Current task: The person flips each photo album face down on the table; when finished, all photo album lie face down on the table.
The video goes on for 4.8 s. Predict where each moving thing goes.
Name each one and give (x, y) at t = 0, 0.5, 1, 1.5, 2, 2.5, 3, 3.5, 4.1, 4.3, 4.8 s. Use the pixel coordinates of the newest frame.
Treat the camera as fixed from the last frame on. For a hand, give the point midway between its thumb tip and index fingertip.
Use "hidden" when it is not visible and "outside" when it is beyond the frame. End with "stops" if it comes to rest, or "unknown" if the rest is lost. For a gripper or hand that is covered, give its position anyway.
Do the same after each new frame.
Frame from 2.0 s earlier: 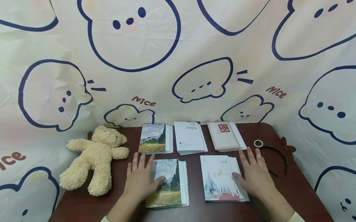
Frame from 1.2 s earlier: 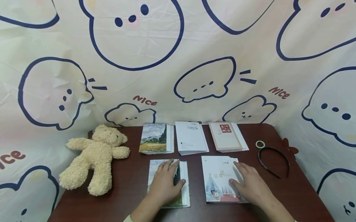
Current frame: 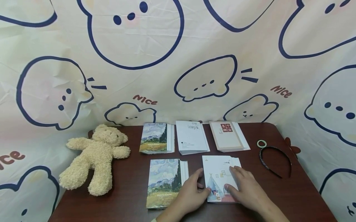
white and blue photo album with tent illustration: (224, 179) (224, 178) (224, 178) (222, 178) (221, 178) (217, 177) (213, 176) (210, 174) (212, 174) (213, 174) (216, 175)
left hand: (203, 178) (205, 178) (203, 176) (201, 176) (202, 175) (202, 176) (202, 173) (203, 170) (204, 169) (206, 170) (209, 173)
right hand: (224, 176) (223, 177) (223, 178) (223, 177) (220, 177) (216, 177) (213, 176) (211, 176) (211, 175) (214, 173) (220, 168)

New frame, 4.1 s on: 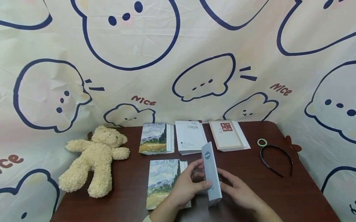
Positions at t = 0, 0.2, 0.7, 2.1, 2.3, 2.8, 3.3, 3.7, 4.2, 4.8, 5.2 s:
white and blue photo album with tent illustration: (211, 174) (213, 174) (216, 175) (224, 177) (225, 177) (226, 178) (225, 177) (222, 177) (220, 177) stops
left hand: (204, 169) (205, 170) (209, 173) (211, 185) (212, 186) (211, 186) (210, 185) (208, 183) (206, 180) (203, 178) (199, 178)
right hand: (211, 175) (214, 173) (220, 168) (232, 170) (234, 171) (236, 172) (236, 173) (234, 174) (233, 175) (232, 174) (229, 173)

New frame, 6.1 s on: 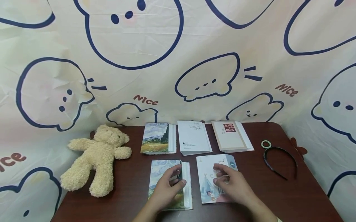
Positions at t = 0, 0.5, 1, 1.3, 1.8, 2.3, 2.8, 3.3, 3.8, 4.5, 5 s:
photo album with wheat field painting cover: (170, 184) (170, 184) (170, 184) (170, 184) (170, 184) (168, 185) (167, 186) (163, 187) (162, 186) stops
left hand: (180, 172) (167, 172) (153, 172) (149, 173) (148, 175) (149, 176) (147, 176) (142, 176) (141, 178) (141, 178) (143, 176)
right hand: (209, 173) (196, 178) (185, 183) (180, 186) (174, 189) (173, 191) (173, 188) (169, 188) (169, 187) (165, 188) (162, 190)

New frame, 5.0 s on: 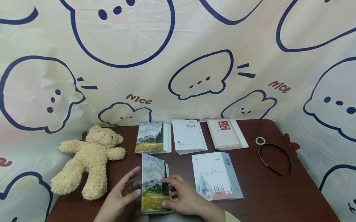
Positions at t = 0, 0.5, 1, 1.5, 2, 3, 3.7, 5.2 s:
photo album with wheat field painting cover: (156, 184) (154, 183) (152, 183) (150, 183) (150, 184) (162, 182) (170, 182) (169, 184)
left hand: (138, 177) (139, 176) (139, 175) (139, 175) (141, 175) (152, 176) (159, 180) (156, 182)
right hand: (157, 190) (155, 191) (154, 190) (152, 190) (152, 188) (165, 176) (174, 173) (181, 178)

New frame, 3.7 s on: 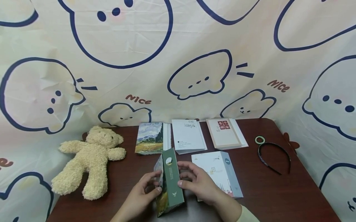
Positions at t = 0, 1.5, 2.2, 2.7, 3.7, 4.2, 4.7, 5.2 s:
photo album with wheat field painting cover: (169, 182) (169, 184) (163, 185) (161, 186) stops
left hand: (159, 179) (156, 181) (150, 181) (149, 181) (146, 176) (142, 169) (138, 163) (136, 156)
right hand: (174, 173) (180, 177) (174, 182) (174, 183) (171, 177) (167, 170) (161, 164) (158, 157)

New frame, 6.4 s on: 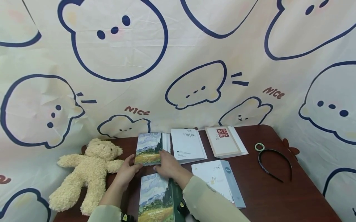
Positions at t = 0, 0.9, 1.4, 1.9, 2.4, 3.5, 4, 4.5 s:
photo album with wheat field painting cover: (152, 149) (150, 150) (148, 149) (145, 148) (143, 146) (140, 145) (141, 146) (144, 145)
left hand: (134, 158) (132, 159) (130, 157) (128, 155) (128, 153) (130, 150) (133, 150) (138, 151)
right hand: (153, 159) (151, 160) (150, 160) (148, 160) (146, 161) (139, 165) (139, 158) (143, 149)

